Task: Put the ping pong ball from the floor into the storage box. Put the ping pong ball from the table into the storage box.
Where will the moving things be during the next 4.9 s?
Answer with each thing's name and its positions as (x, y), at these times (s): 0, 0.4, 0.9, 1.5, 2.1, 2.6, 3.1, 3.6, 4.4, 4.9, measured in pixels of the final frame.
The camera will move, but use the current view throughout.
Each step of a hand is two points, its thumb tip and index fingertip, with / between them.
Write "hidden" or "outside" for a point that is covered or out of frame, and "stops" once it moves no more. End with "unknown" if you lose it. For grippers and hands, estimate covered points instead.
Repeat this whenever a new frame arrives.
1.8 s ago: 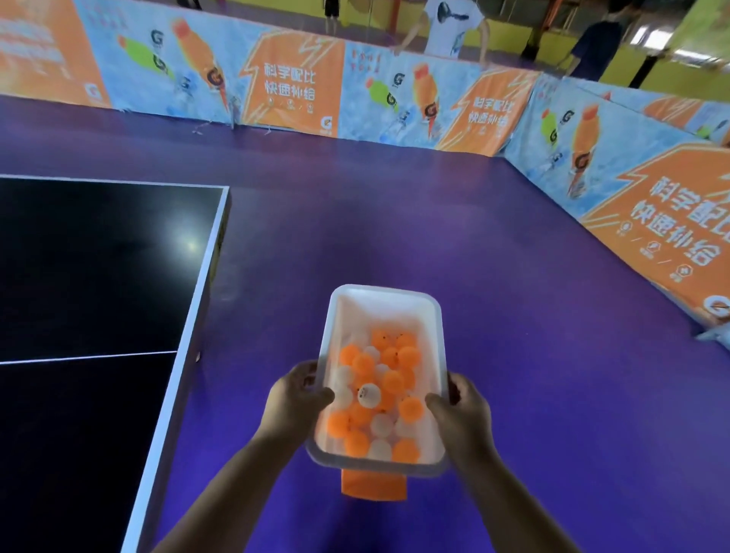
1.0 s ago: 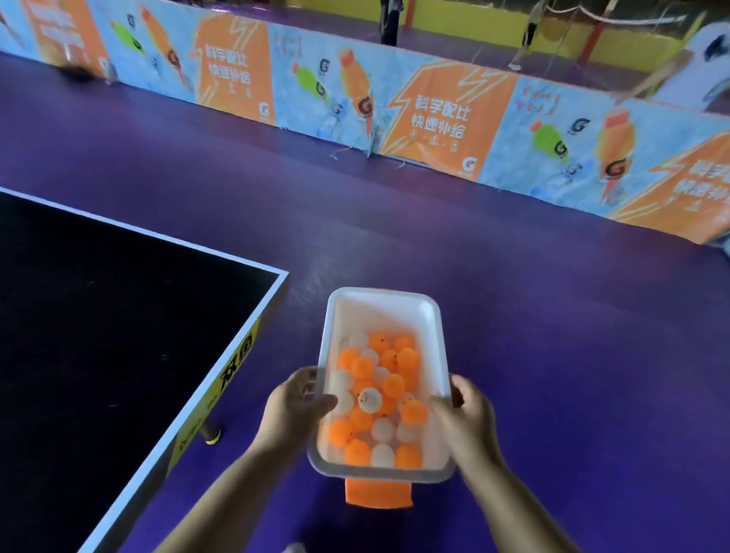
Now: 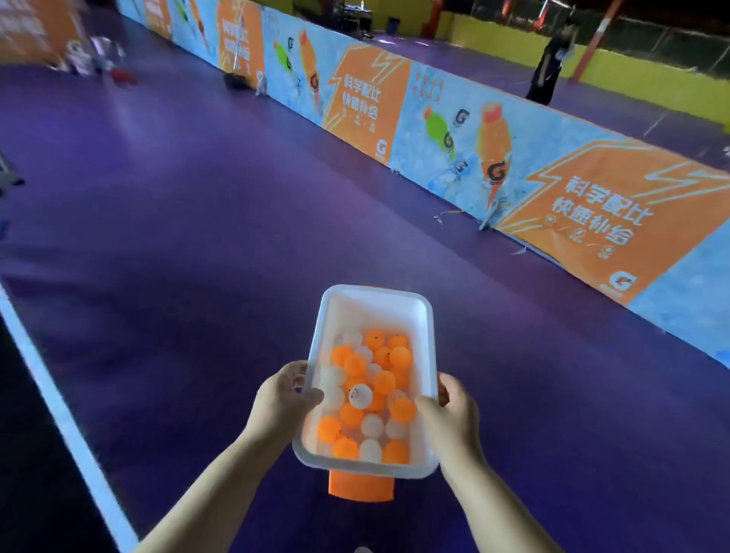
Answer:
translucent storage box with orange latches: (368, 383) (299, 295) (194, 201) (97, 131) (3, 80) outside outside outside outside outside
left hand: (319, 394)/(321, 370) (266, 297)/(261, 280) (154, 189)/(147, 179) (71, 109)/(58, 94) outside outside outside outside outside outside
right hand: (421, 399)/(422, 377) (340, 279)/(335, 267) (223, 177)/(219, 170) (122, 106)/(116, 103) (26, 57)/(20, 54) outside outside outside outside outside

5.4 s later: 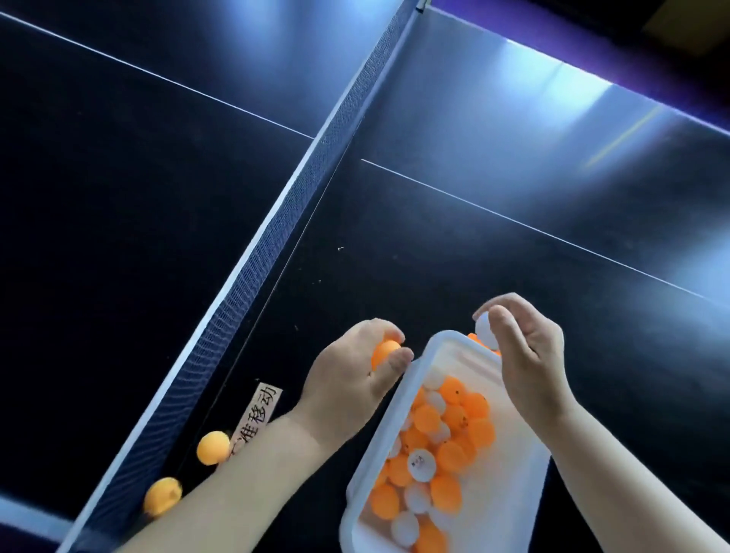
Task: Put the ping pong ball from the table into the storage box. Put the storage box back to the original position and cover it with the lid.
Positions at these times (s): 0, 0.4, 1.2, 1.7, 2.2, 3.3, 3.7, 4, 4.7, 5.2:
translucent storage box with orange latches: (451, 456) (451, 456) (451, 456) (451, 456) (451, 456) (464, 508) outside outside outside outside
white ping pong ball: (488, 330) (477, 451) hidden hidden hidden hidden hidden hidden hidden hidden
orange ping pong ball: (386, 355) (411, 512) hidden hidden hidden hidden hidden hidden hidden hidden
orange ping pong ball: (213, 448) (213, 448) (229, 449) (260, 460) (313, 478) hidden hidden hidden hidden hidden
dented orange ping pong ball: (163, 496) (163, 496) (163, 496) (158, 492) (299, 445) hidden hidden hidden hidden hidden
white ping pong ball: (184, 525) (184, 525) outside outside (222, 524) hidden hidden hidden hidden hidden
left hand: (410, 351)/(404, 340) (377, 474)/(380, 452) outside/(179, 530) outside outside/(200, 516) outside/(411, 520) outside outside outside outside
right hand: (493, 314)/(474, 328) (478, 369)/(466, 385) (217, 479)/(211, 453) (121, 530)/(144, 484) (256, 498)/(263, 467) outside outside outside outside outside

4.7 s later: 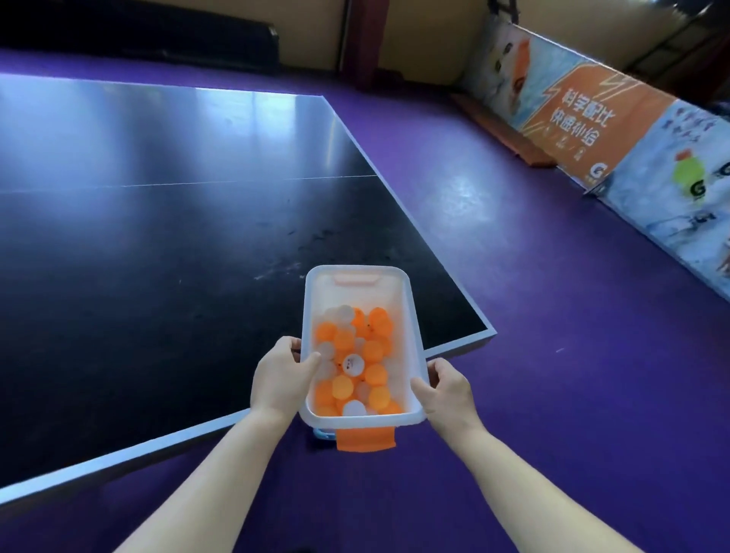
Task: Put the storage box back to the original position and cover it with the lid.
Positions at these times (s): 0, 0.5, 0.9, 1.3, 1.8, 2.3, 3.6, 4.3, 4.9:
translucent storage box with orange latches: (362, 348) (275, 350) (268, 485) outside outside (285, 520) (293, 515) (295, 525) (293, 513)
blue lid with orange handle: (324, 434) (324, 434) (324, 434) (324, 434) (324, 434) (324, 434) (323, 435) (287, 529) (286, 516)
left hand: (315, 351)/(310, 350) (242, 384)/(235, 394) outside outside outside outside (299, 542)/(287, 537) outside outside
right hand: (412, 378)/(417, 386) (335, 339)/(341, 342) (328, 431)/(335, 429) (331, 545)/(347, 531) (324, 544)/(329, 542) (304, 515)/(310, 513) (329, 456)/(329, 453) (298, 503)/(291, 502) (298, 462)/(297, 462)

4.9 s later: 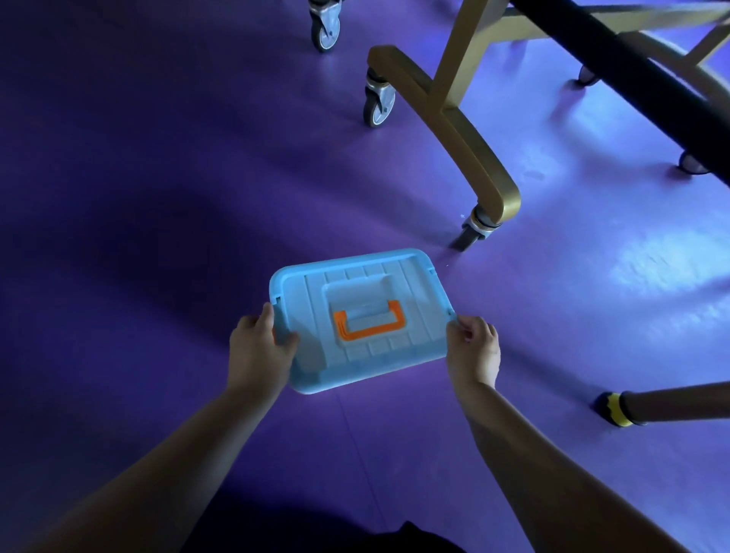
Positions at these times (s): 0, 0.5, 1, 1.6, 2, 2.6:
translucent storage box with orange latches: (365, 340) (360, 335) (357, 327) (355, 327) (434, 308) (541, 298)
blue lid with orange handle: (363, 319) (361, 322) (357, 316) (355, 316) (437, 294) (557, 283)
left hand: (290, 336)/(271, 317) (283, 328)/(274, 333) (270, 315)/(264, 288) (276, 316)/(267, 313) (392, 323)/(378, 341) (425, 304)/(422, 292)
right hand: (458, 325)/(454, 324) (444, 316)/(455, 338) (431, 324)/(441, 324) (434, 324)/(435, 329) (449, 337)/(450, 360) (561, 315)/(564, 330)

